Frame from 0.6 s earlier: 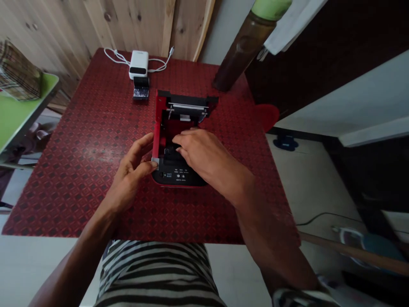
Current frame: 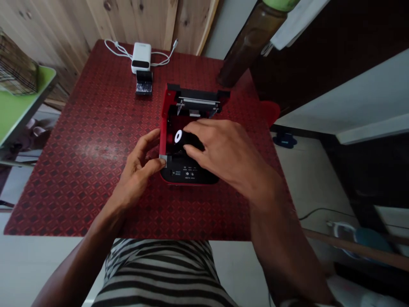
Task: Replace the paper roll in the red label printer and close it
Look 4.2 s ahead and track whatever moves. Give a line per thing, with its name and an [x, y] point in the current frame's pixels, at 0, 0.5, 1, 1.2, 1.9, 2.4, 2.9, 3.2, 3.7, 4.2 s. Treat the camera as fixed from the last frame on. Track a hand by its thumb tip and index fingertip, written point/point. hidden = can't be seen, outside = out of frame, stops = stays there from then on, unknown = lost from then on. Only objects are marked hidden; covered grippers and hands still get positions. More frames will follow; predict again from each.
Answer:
red and black label printer: [190, 141] [185, 148] [182, 154] [182, 155] [190, 149] [193, 149] [193, 148] [191, 146] [188, 149] [189, 153]
black paper roll with white core: [189, 140] [250, 179] [219, 172] [219, 173] hidden hidden hidden hidden hidden hidden
black paper roll with white core: [220, 140] [220, 140] [220, 140] [220, 140] [249, 133] [181, 140] [181, 140] [181, 137] hidden hidden
left hand: [167, 159]/[165, 131] [167, 156]/[162, 128] [174, 153]/[161, 130] [174, 152]/[160, 130] [167, 157]/[161, 132] [169, 155]/[163, 132] [169, 154]/[163, 131] [165, 149]/[160, 128] [175, 98]/[174, 108] [175, 146]/[166, 126]
right hand: [190, 142]/[184, 140] [244, 184]/[244, 166] [220, 177]/[211, 160] [236, 173]/[226, 159] [232, 143]/[227, 123] [192, 141]/[180, 143] [197, 141]/[172, 137] [190, 146]/[184, 159] [209, 161]/[194, 161] [205, 168]/[195, 167]

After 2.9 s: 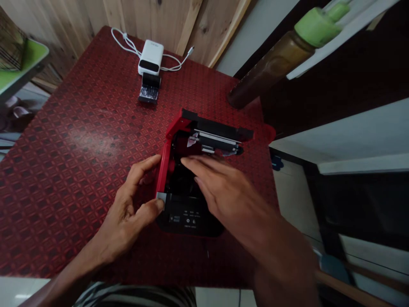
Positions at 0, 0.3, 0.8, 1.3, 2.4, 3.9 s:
red and black label printer: [194, 177] [195, 179] [194, 194] [192, 187] [196, 188] [195, 179]
left hand: [167, 194]/[163, 156] [163, 190]/[160, 155] [189, 136]/[184, 145] [176, 186]/[167, 151] [173, 195]/[168, 161] [164, 194]/[161, 162]
right hand: [201, 175]/[173, 165] [193, 182]/[184, 197] [214, 210]/[196, 210] [207, 216]/[197, 216] [221, 227]/[228, 205] [187, 165]/[174, 160]

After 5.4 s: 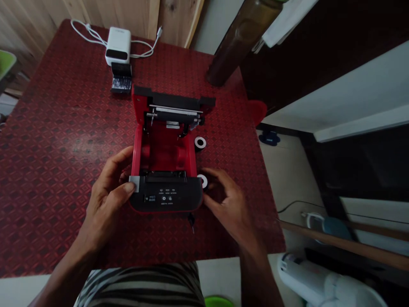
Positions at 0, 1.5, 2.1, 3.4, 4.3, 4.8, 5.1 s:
red and black label printer: [167, 155] [165, 155] [166, 156] [167, 163] [167, 166] [168, 160] [168, 157]
black paper roll with white core: [201, 182] [167, 156] [160, 158] hidden hidden [164, 156] [164, 156]
left hand: [133, 176]/[134, 149] [137, 180]/[137, 151] [127, 162]/[126, 135] [148, 160]/[139, 132] [139, 175]/[135, 141] stops
right hand: [203, 188]/[199, 172] [167, 153]/[156, 154] [166, 160]/[162, 175] [179, 186]/[166, 183] [186, 209]/[201, 177] [188, 208]/[200, 172] [204, 185]/[203, 160]

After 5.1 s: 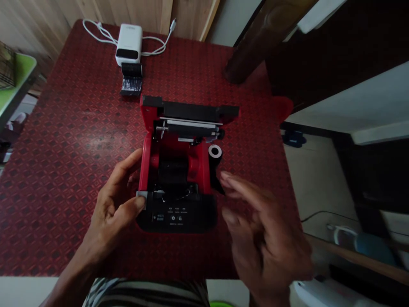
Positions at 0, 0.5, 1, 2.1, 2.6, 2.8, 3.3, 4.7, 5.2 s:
black paper roll with white core: [173, 169] [171, 160] [181, 175] [217, 211] [215, 209] [215, 209] [215, 209] hidden hidden
black paper roll with white core: [214, 155] [214, 155] [214, 155] [214, 155] [214, 155] [236, 180] [254, 169] [177, 213] [174, 210]
right hand: [218, 207]/[219, 180] [172, 159]/[164, 160] [190, 175]/[179, 177] [216, 214]/[212, 205] [238, 210]/[235, 197] [236, 182]/[239, 183] [240, 167]/[261, 160] [195, 195]/[174, 186] [219, 196]/[172, 182]

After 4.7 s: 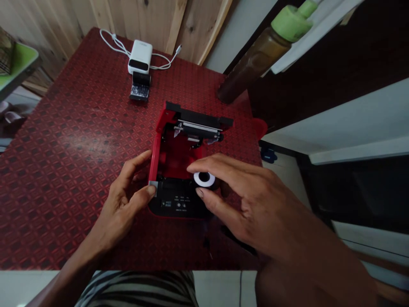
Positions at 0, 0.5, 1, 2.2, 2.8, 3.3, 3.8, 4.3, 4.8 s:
black paper roll with white core: [204, 180] [205, 179] [190, 176] [179, 166] [179, 166] [176, 159] [176, 160] [174, 169] [178, 167]
left hand: [158, 180]/[154, 153] [158, 179]/[153, 153] [157, 179]/[153, 153] [156, 181]/[153, 155] [156, 181]/[153, 155] [156, 181]/[153, 155] [157, 181]/[154, 157] [156, 179]/[153, 157] [158, 162]/[149, 139]
right hand: [201, 183]/[184, 175] [219, 185]/[184, 171] [194, 183]/[185, 168] [182, 169]/[166, 168] [180, 168]/[166, 165] [173, 162]/[163, 162] [174, 161]/[165, 157] [192, 168]/[163, 165] [194, 181]/[182, 190]

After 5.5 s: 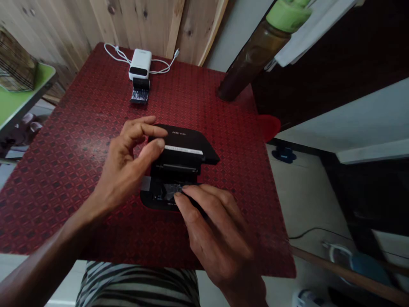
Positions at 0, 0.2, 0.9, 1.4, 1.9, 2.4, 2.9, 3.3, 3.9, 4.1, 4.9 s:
black paper roll with white core: hidden hidden hidden hidden hidden [175, 159] [171, 162] [171, 155] [221, 147] [254, 133] [206, 145]
left hand: [168, 141]/[165, 139] [164, 163]/[151, 131] [166, 168]/[157, 136] [153, 179]/[152, 150] [154, 178]/[153, 150] [151, 180]/[152, 151] [150, 180]/[150, 153] [150, 178]/[150, 153] stops
right hand: [189, 204]/[172, 198] [185, 199]/[174, 190] [181, 196]/[184, 173] [205, 208]/[212, 190] [203, 206]/[208, 188] [208, 203]/[211, 186] [173, 162]/[164, 160] [172, 153]/[163, 152] [207, 153]/[209, 140] [253, 128]/[253, 129] [207, 160]/[212, 148]

